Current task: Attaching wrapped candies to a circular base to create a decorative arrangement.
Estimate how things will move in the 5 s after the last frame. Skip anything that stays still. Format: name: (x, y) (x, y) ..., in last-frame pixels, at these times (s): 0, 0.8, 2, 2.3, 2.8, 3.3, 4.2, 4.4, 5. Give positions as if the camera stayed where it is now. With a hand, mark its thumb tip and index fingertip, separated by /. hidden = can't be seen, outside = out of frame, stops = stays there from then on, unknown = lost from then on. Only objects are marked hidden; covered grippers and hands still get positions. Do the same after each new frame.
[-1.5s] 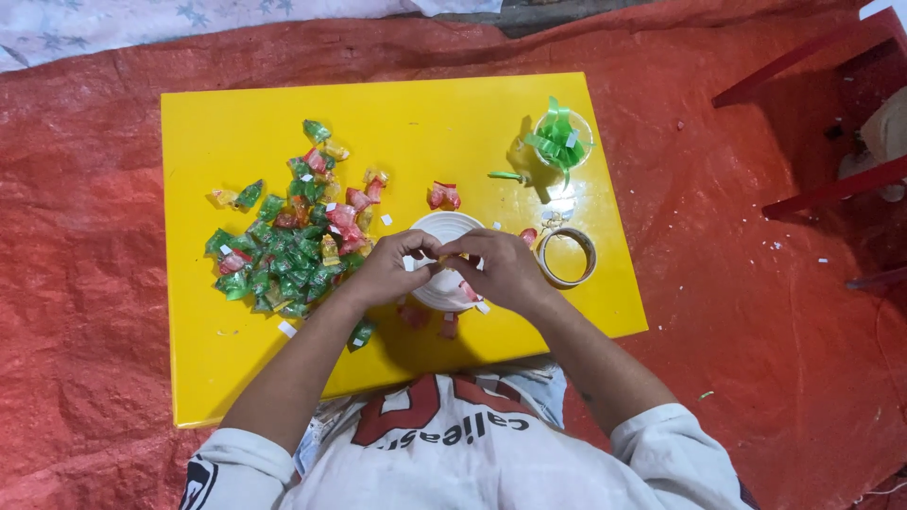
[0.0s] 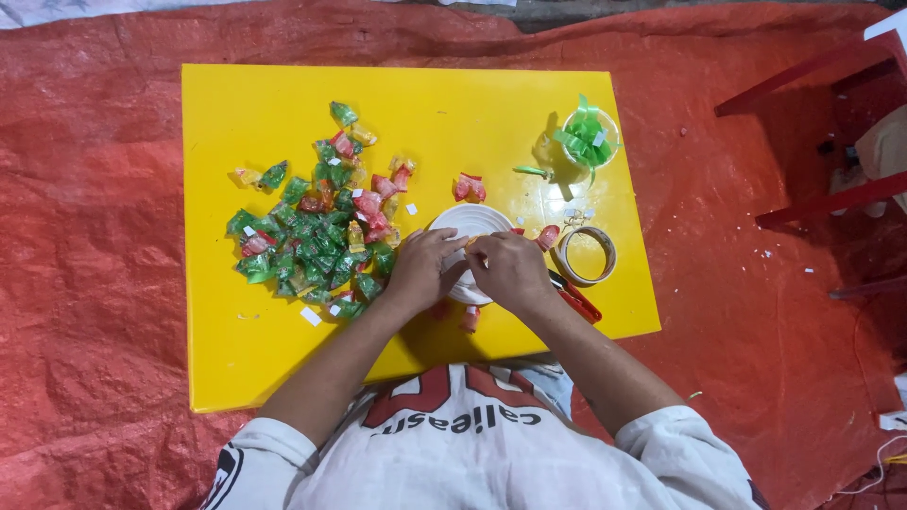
yellow wrapped candy: (465, 244) (483, 244) stops
red wrapped candy: (471, 317) (471, 317) hidden hidden (477, 289) (474, 302) (477, 270) stops
left hand: (464, 264)/(466, 240) (463, 257)/(471, 237) (454, 261)/(456, 227) (425, 278)/(424, 253) (475, 306)/(474, 284) (470, 305)/(475, 299) (462, 283)/(466, 233) (464, 281)/(470, 228) (471, 276)/(488, 229)
right hand: (474, 255)/(474, 251) (494, 261)/(492, 235) (474, 335)/(471, 312) (474, 327)/(469, 314) (505, 287)/(495, 273) (479, 316)/(481, 297) (483, 280)/(483, 268) stops

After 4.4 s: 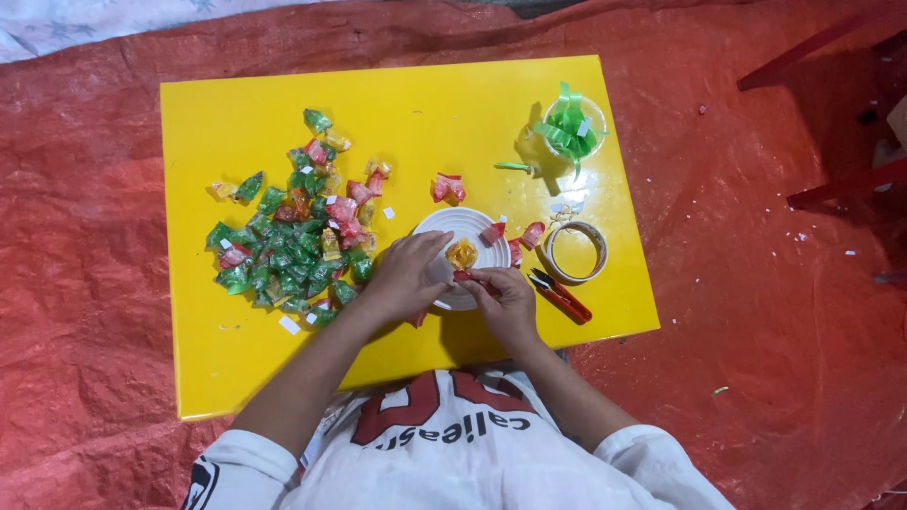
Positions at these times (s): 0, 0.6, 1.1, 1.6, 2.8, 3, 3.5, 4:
red wrapped candy: hidden hidden hidden (490, 287) (496, 218) (497, 207) (521, 220) (521, 220)
red wrapped candy: (492, 232) (492, 232) (492, 232) (492, 232) (462, 212) (476, 208) stops
left hand: (447, 287)/(451, 233) (453, 282)/(468, 233) (452, 277)/(466, 236) (447, 279)/(462, 239) (451, 287)/(441, 234) (448, 288)/(443, 232) (437, 280)/(465, 246) (439, 279)/(463, 248)
right hand: (466, 285)/(468, 274) (471, 283)/(473, 271) (471, 278)/(474, 269) (464, 292)/(482, 266) (461, 223)/(463, 204) (500, 214)/(507, 196) (466, 282)/(471, 261) (468, 283)/(467, 273)

